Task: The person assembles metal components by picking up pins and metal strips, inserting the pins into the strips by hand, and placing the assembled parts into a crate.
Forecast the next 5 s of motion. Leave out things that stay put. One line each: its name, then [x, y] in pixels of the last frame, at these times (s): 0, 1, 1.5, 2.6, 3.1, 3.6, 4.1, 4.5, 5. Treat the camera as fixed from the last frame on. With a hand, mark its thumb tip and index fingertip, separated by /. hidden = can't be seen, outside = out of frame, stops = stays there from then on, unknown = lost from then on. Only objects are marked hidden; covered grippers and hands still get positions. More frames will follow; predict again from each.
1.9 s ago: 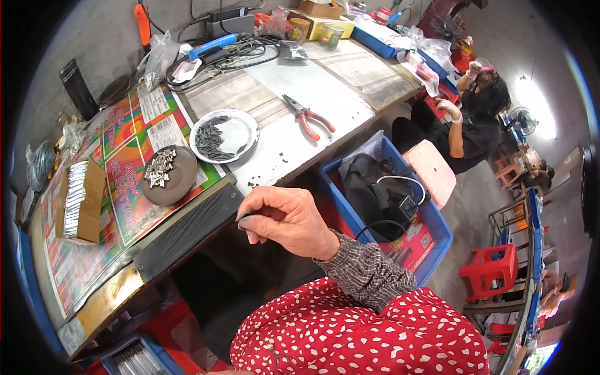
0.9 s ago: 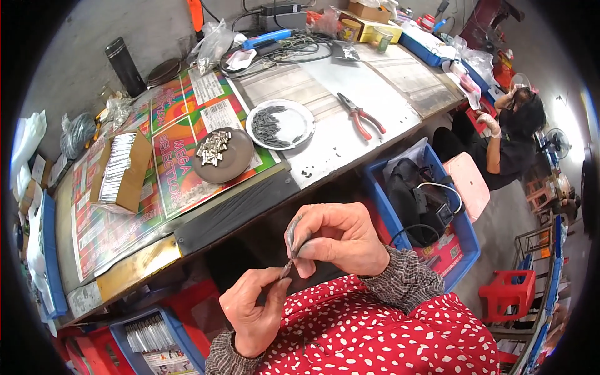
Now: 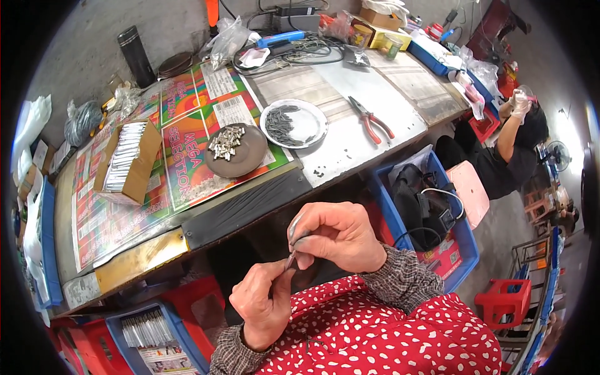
slim silver metal strip: [290, 262] [253, 249] [248, 248] [255, 251] [279, 254] [285, 255] stops
thin dark gray pin: [294, 251] [259, 232] [253, 234] [258, 232] [283, 238] hidden hidden hidden hidden
small silver metal cap: hidden hidden hidden [260, 200] [281, 224] [286, 240] hidden hidden hidden
left hand: [289, 269]/[286, 264] [254, 257]/[248, 254] [248, 257]/[243, 254] [257, 261]/[254, 258] [279, 265]/[275, 262] [284, 266]/[280, 262] stops
right hand: [298, 241]/[299, 239] [253, 174]/[253, 169] [242, 150]/[245, 144] [266, 203]/[258, 190] [287, 228]/[280, 209] [292, 243]/[282, 226] [287, 249]/[298, 245] [286, 249]/[298, 244] [283, 244]/[297, 242]

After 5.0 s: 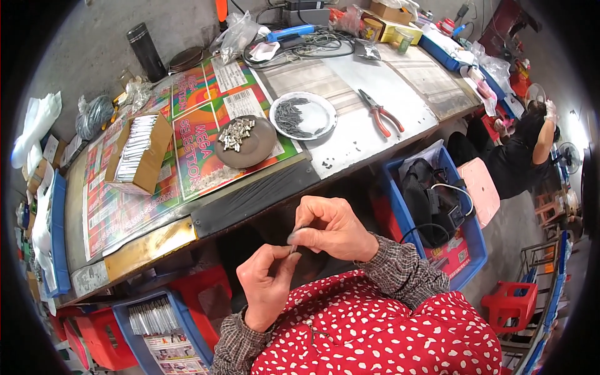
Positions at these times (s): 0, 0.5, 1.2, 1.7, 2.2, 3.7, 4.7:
left hand: [293, 253]/[287, 252] [292, 247]/[287, 247] [290, 241]/[284, 244] [292, 242]/[284, 244] [294, 251]/[291, 250] [299, 261]/[294, 260] [292, 256]/[287, 253]
right hand: [288, 234]/[303, 232] [288, 230]/[300, 230] [282, 224]/[295, 225] [284, 226]/[294, 225] [297, 224]/[294, 220] [294, 243]/[303, 244] [297, 227]/[295, 226]

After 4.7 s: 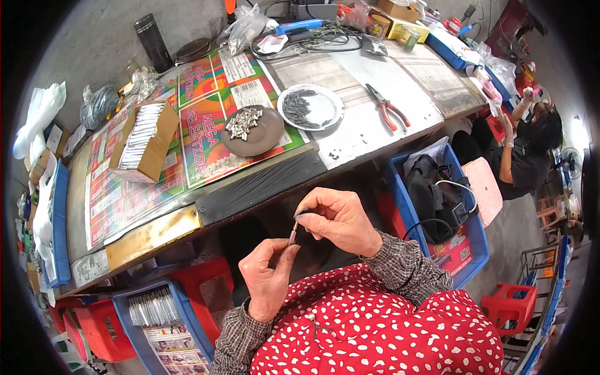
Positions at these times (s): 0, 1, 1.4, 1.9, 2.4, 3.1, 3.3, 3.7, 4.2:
slim silver metal strip: [292, 235] [144, 301] [131, 312] hidden hidden hidden hidden hidden hidden
left hand: [295, 247]/[290, 245] [147, 310]/[145, 307] [134, 318]/[132, 319] [126, 310]/[124, 307] [114, 192]/[113, 189] [131, 159]/[130, 151] [129, 160]/[130, 151] [130, 165]/[128, 157] [131, 161]/[129, 151]
right hand: [301, 217]/[299, 217] [314, 188]/[315, 191] [307, 193]/[308, 194] [296, 199]/[297, 202] [299, 200]/[301, 202] [292, 195]/[294, 196] [291, 190]/[293, 191] [320, 144]/[320, 140] [331, 121]/[330, 120]

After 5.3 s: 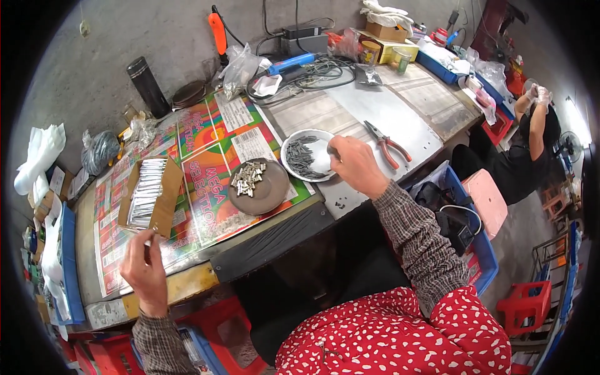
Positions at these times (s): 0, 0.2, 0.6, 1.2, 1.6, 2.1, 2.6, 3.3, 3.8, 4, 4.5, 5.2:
slim silver metal strip: [153, 234] [195, 255] [277, 267] hidden hidden hidden hidden hidden hidden hidden hidden hidden
thin dark gray pin: [331, 151] [328, 164] [329, 200] [328, 225] [329, 233] [325, 236] [321, 240] [325, 239] [324, 239] [324, 239] [325, 241] [326, 246]
left hand: [153, 237]/[150, 234] [199, 263]/[193, 259] [282, 280]/[278, 274] outside/[342, 373] outside outside outside outside outside outside outside outside
right hand: [335, 157]/[336, 151] [331, 170]/[327, 157] [330, 209]/[325, 195] [333, 231]/[326, 224] [333, 236]/[334, 232] [329, 239]/[325, 233] [326, 244]/[319, 239] [327, 244]/[322, 240] unknown

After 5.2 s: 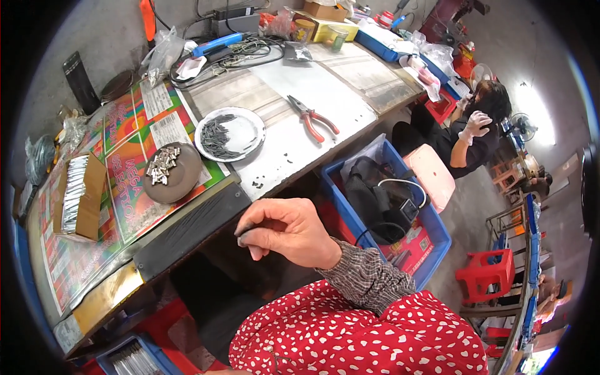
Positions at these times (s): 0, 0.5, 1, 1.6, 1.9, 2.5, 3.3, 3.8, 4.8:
slim silver metal strip: hidden [248, 284] [243, 285] [242, 281] [238, 276] [233, 272] [205, 270] stops
thin dark gray pin: [242, 232] [249, 274] [241, 277] [243, 271] [239, 267] [232, 261] [203, 250] stops
left hand: outside [244, 296]/[240, 290] [240, 293]/[237, 288] [245, 291]/[239, 287] [237, 285]/[233, 282] [235, 283]/[229, 280] [208, 278]/[203, 277] stops
right hand: [246, 238]/[241, 234] [254, 257]/[249, 255] [246, 262]/[240, 261] [241, 256]/[236, 255] [237, 255]/[231, 254] [231, 250]/[230, 250] [201, 179]/[198, 173] [185, 160]/[184, 160] [189, 185]/[182, 175]

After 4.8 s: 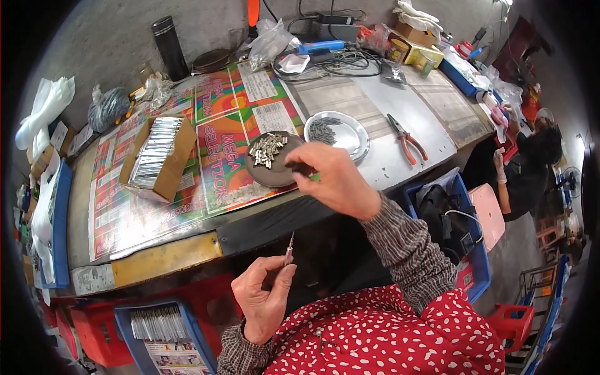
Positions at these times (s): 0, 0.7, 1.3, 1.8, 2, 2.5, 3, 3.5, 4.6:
slim silver metal strip: [289, 255] [318, 258] [319, 259] [323, 261] [322, 262] [318, 252] [320, 260] stops
thin dark gray pin: [292, 236] [324, 241] hidden hidden hidden hidden hidden hidden hidden
small silver metal cap: [292, 167] [334, 231] [331, 242] [336, 248] hidden hidden hidden hidden hidden
left hand: [289, 264]/[286, 259] [316, 268]/[313, 264] [319, 271]/[314, 266] [323, 272]/[319, 268] [322, 267]/[319, 264] [316, 252]/[314, 251] [325, 262]/[322, 261] [321, 261]/[318, 262] [324, 267]/[319, 265]
right hand: [298, 174]/[294, 163] [343, 230]/[337, 220] [337, 240]/[333, 231] [336, 249]/[330, 244] [335, 252]/[334, 247] [319, 240]/[332, 239] [325, 251]/[335, 249] [321, 249]/[335, 247] [327, 247]/[338, 246]

